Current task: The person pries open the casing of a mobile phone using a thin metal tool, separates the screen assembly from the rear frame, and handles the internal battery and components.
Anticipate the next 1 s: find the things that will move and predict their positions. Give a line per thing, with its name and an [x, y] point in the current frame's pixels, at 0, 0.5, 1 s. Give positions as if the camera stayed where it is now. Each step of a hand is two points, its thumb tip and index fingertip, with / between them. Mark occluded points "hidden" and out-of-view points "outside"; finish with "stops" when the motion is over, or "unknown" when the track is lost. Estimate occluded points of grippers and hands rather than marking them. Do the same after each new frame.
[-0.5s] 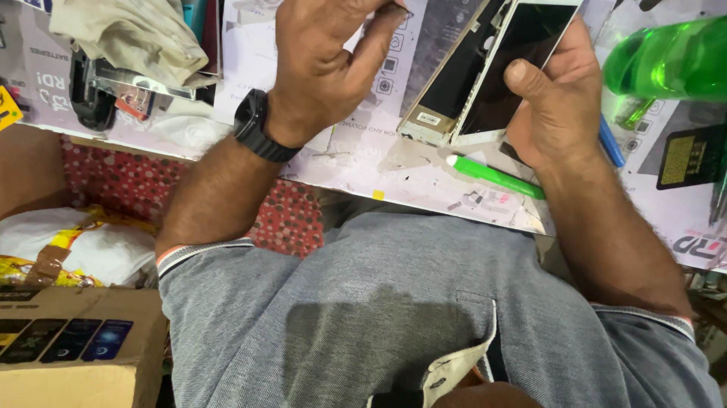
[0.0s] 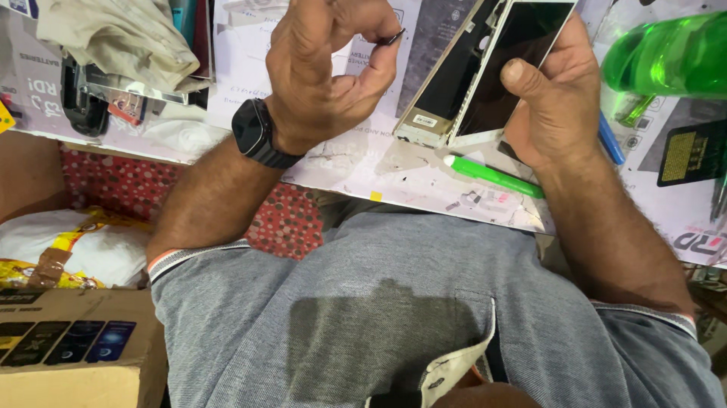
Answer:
left hand: [391, 29]/outside [402, 31]/[407, 17] [405, 29]/[391, 39]

